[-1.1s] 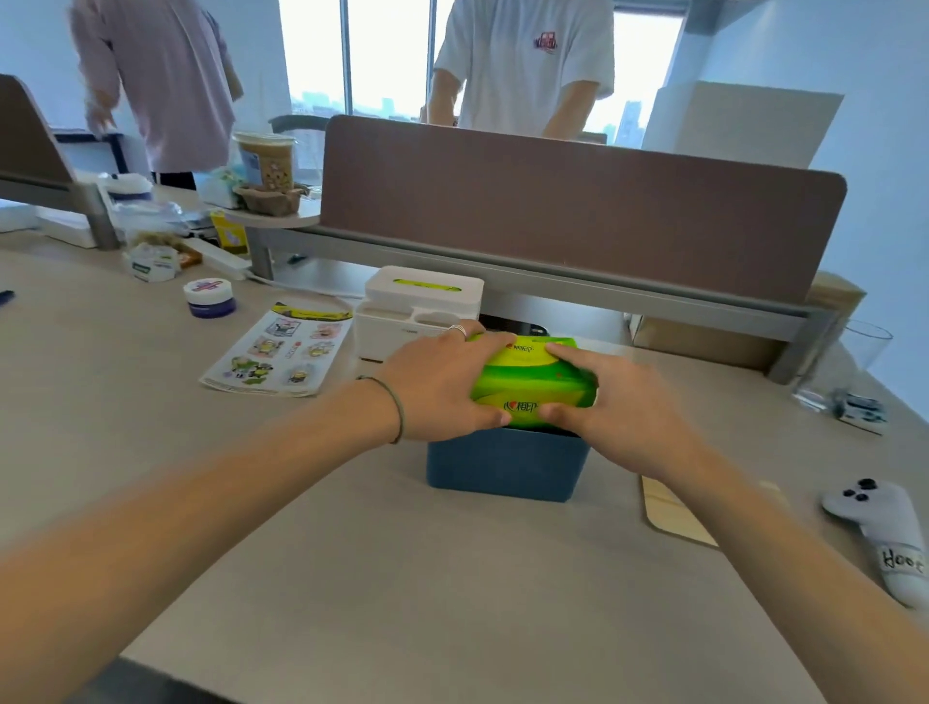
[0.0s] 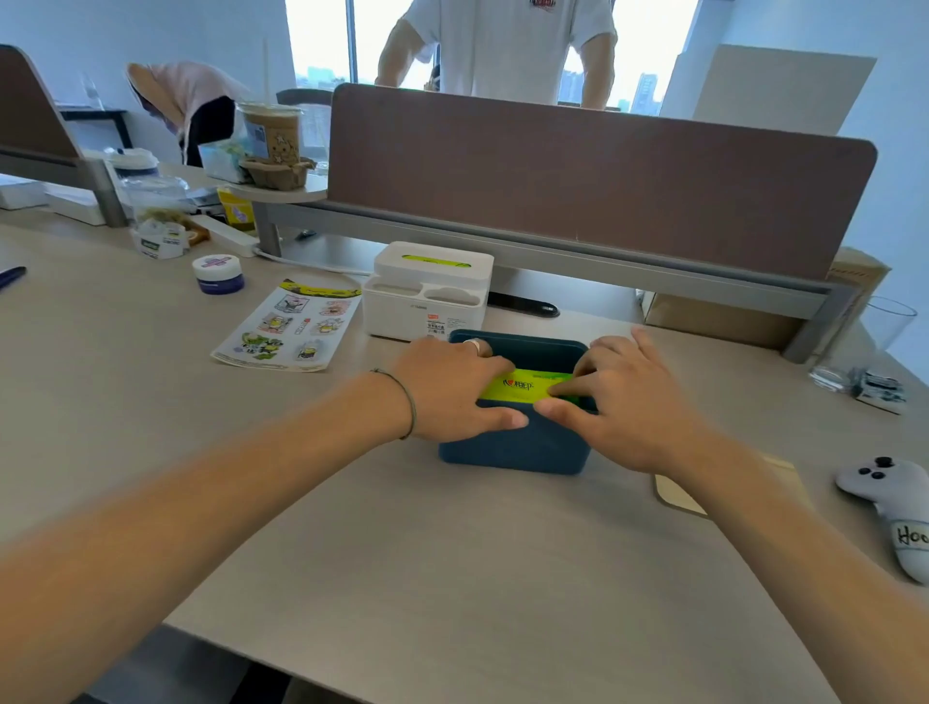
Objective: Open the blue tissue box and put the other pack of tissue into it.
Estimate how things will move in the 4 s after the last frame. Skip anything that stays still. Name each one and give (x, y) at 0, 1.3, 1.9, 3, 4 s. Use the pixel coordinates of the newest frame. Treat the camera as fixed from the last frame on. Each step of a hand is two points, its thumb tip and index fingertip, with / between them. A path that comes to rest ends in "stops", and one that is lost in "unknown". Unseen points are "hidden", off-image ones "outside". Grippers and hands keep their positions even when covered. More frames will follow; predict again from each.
slotted wooden lid: (726, 485) (766, 486) (766, 417) (532, 353) (524, 360)
left hand: (531, 411)/(517, 365) (700, 524)/(715, 420) (707, 446)/(745, 346) (488, 391)/(503, 293) (480, 398)/(493, 311)
right hand: (540, 394)/(543, 388) (783, 489)/(760, 481) (729, 487)/(751, 396) (574, 416)/(562, 302) (563, 418)/(551, 314)

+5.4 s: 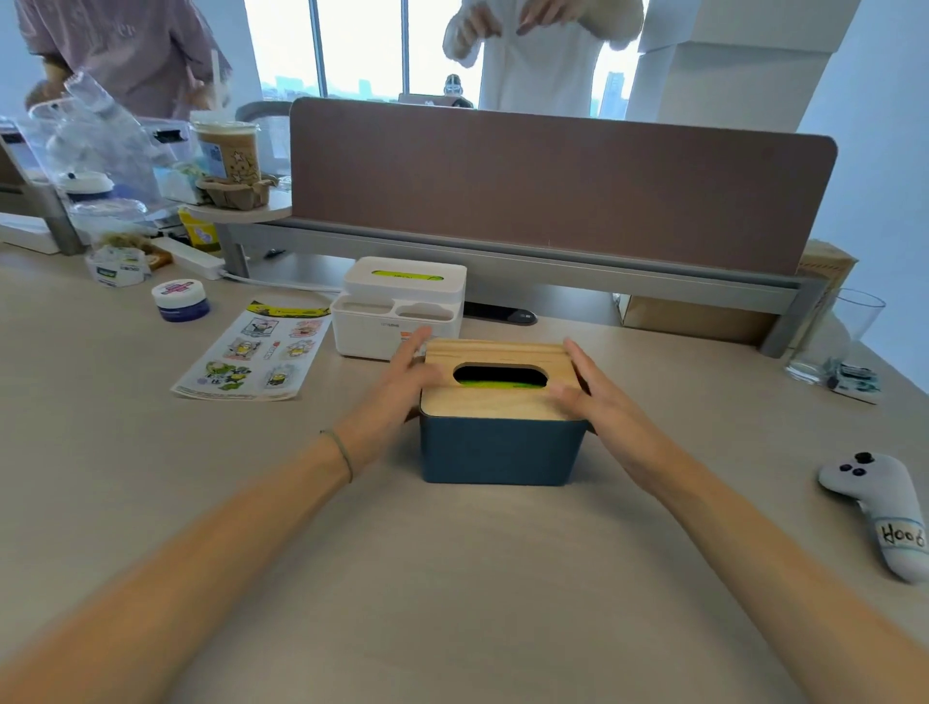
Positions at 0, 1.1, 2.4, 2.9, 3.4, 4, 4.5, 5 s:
green tissue pack: (501, 385) (501, 385) hidden hidden hidden (509, 387) (545, 317) (536, 309)
slotted wooden lid: (501, 379) (503, 383) (490, 382) (486, 379) (487, 380) (509, 381) (549, 308) (539, 300)
blue tissue box: (499, 437) (499, 437) (497, 443) (491, 439) (496, 437) (513, 438) (547, 352) (537, 339)
left hand: (443, 369)/(440, 328) (435, 338)/(456, 345) (435, 353)/(451, 346) (448, 358)/(450, 346) (447, 351)/(449, 327) (453, 375)/(466, 342) (502, 300)/(520, 285) (493, 291)/(502, 275)
right hand: (543, 381)/(559, 338) (551, 336)/(540, 329) (465, 375)/(496, 410) (477, 365)/(476, 352) (467, 369)/(464, 335) (560, 386)/(572, 355) (590, 310)/(599, 294) (579, 293)/(587, 285)

